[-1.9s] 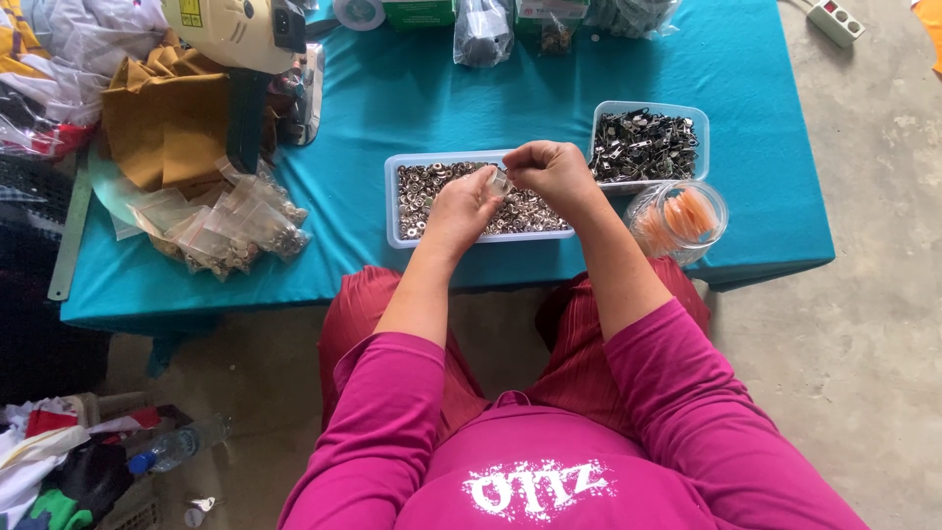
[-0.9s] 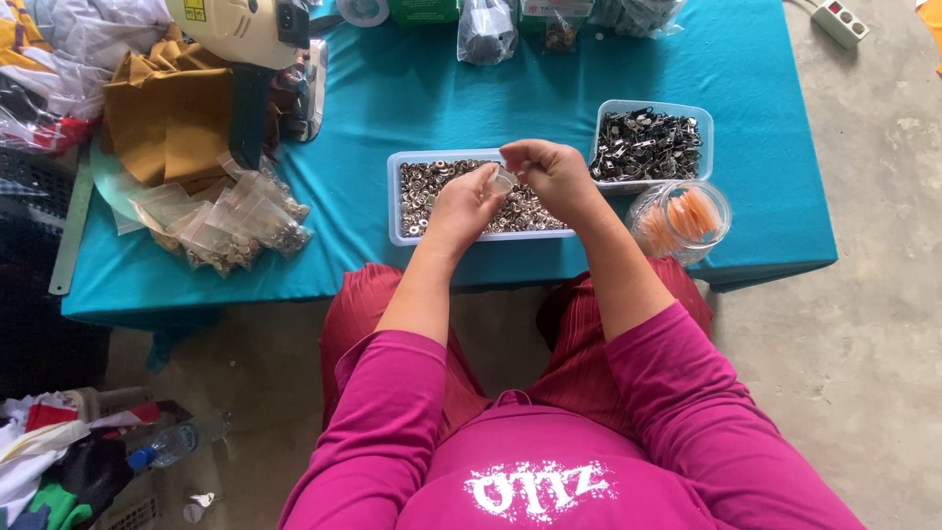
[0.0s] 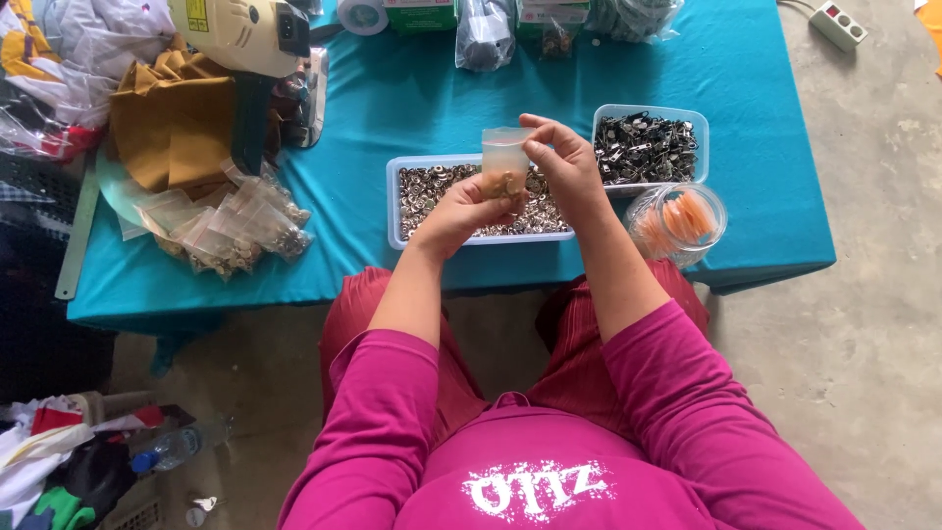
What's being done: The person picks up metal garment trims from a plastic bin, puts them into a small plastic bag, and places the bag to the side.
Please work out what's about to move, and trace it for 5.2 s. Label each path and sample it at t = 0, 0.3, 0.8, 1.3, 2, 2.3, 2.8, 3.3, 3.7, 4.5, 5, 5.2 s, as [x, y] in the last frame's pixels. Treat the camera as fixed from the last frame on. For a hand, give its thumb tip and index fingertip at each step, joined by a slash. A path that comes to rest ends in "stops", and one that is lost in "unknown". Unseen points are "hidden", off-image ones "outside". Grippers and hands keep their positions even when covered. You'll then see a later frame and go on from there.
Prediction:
small clear bag filled with metal trims: [503, 162] [499, 177] [268, 214] [244, 230] [229, 245] stops
small clear zip bag: hidden hidden hidden hidden hidden [726, 189] [738, 188] [595, 170] [500, 197] [493, 196] [481, 235] [464, 260]
empty clear zip bag: hidden hidden hidden hidden hidden hidden [706, 205] [727, 217] stops
left hand: [515, 204]/[519, 182] [502, 177]/[507, 163] [282, 211]/[278, 200] [227, 242]/[206, 225] [276, 169]/[217, 145] [465, 173]/[442, 125] [498, 215]/[499, 180] [533, 218]/[509, 162] [489, 203]/[496, 198] [491, 196]/[490, 198] [507, 214]/[520, 206] [513, 242]/[525, 223]
right hand: [523, 143]/[523, 147] [508, 168]/[509, 168] [541, 170]/[534, 157] [683, 181]/[680, 167] [704, 193]/[706, 201] [764, 181]/[759, 181] [769, 185]/[766, 196] [607, 166]/[608, 167] [512, 193]/[510, 184] [500, 196]/[504, 193] [511, 222]/[502, 219] [508, 256]/[498, 255]

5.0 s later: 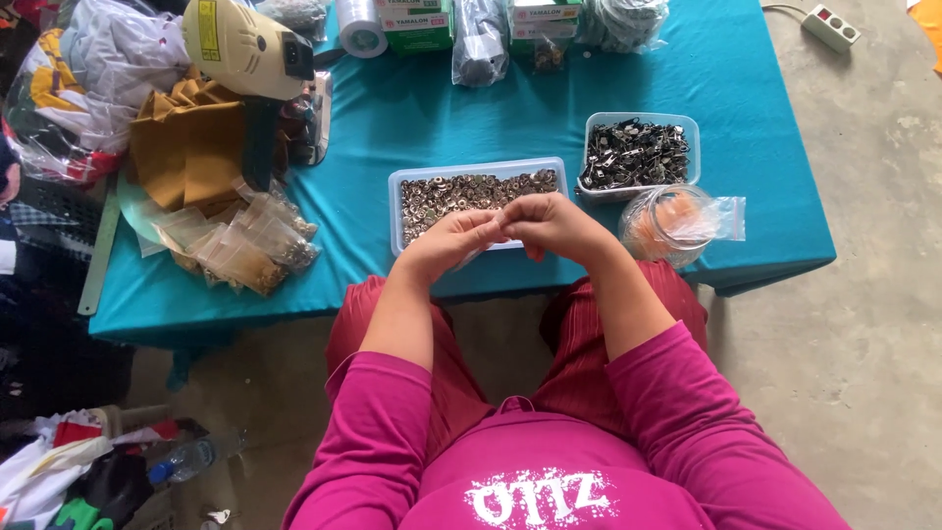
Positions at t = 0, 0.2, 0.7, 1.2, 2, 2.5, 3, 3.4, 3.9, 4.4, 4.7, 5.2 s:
small clear zip bag: [480, 244] [464, 269] [469, 275] [439, 195] [457, 195] [471, 210] [482, 206] [485, 208] [456, 190] [461, 192] [465, 191] [482, 193]
left hand: [503, 223]/[517, 216] [510, 249]/[522, 231] [507, 268]/[503, 260] [432, 171]/[438, 159] [474, 205]/[460, 171] [474, 220]/[471, 185] [493, 214]/[490, 178] [493, 221]/[486, 185] [466, 201]/[449, 162] [472, 207]/[459, 174] [471, 203]/[465, 172] [487, 208]/[481, 175]
right hand: [508, 231]/[499, 229] [506, 263]/[497, 263] [502, 257]/[492, 248] [501, 225]/[502, 190] [511, 218]/[500, 208] [504, 195]/[501, 186] [489, 199]/[491, 195] [489, 198]/[494, 196] [498, 234]/[482, 208] [509, 200]/[503, 187] [507, 183]/[506, 179] [515, 175]/[509, 166]

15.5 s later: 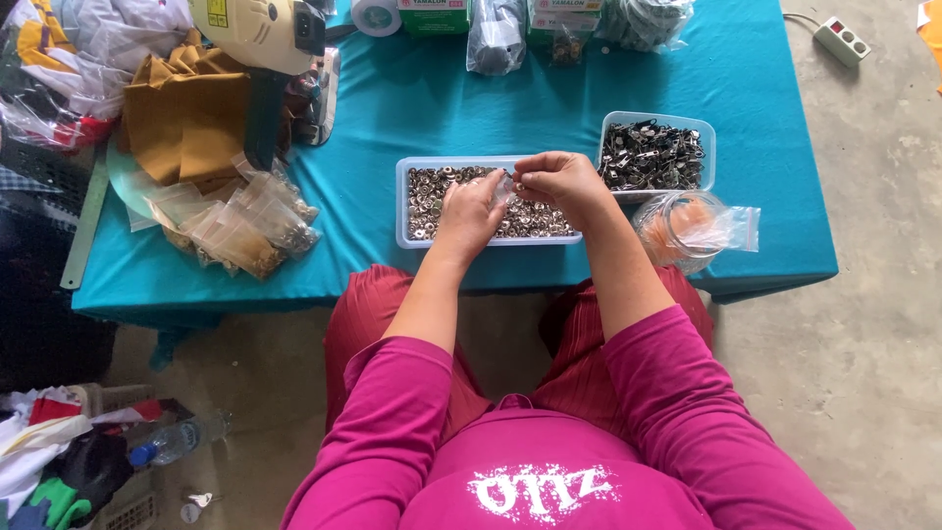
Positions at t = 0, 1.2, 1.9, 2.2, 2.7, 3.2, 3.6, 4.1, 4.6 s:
right hand: [523, 182]/[516, 163] [524, 183]/[516, 164] [525, 188]/[518, 164] [520, 187]/[515, 164] [525, 181]/[515, 163] [539, 189]/[509, 158] [540, 182]/[515, 162] [522, 184]/[508, 150] [527, 228]/[525, 201]

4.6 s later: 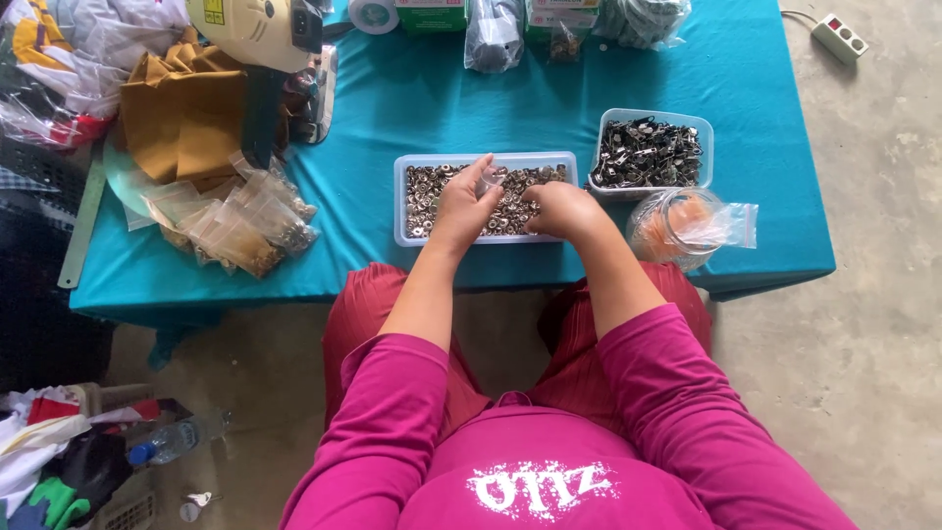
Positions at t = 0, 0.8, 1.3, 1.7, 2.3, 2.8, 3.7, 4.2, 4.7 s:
small clear zip bag: [489, 180] [489, 180] [489, 181] [496, 183] [507, 188] stops
handful of silver metal trims: hidden hidden [534, 183] [537, 182] [525, 182] [526, 183] [524, 183] [521, 181] [516, 173]
left hand: [500, 192]/[495, 157] [496, 193]/[491, 160] [496, 193]/[493, 160] [497, 194]/[498, 163] [508, 203]/[507, 171] stops
right hand: [525, 226]/[524, 199] [529, 204]/[518, 205] [533, 170]/[526, 161] [537, 174]/[531, 158] [526, 186]/[519, 169] [527, 183]/[521, 165] [528, 184]/[520, 164] [528, 180]/[519, 164] [525, 180]/[513, 168]

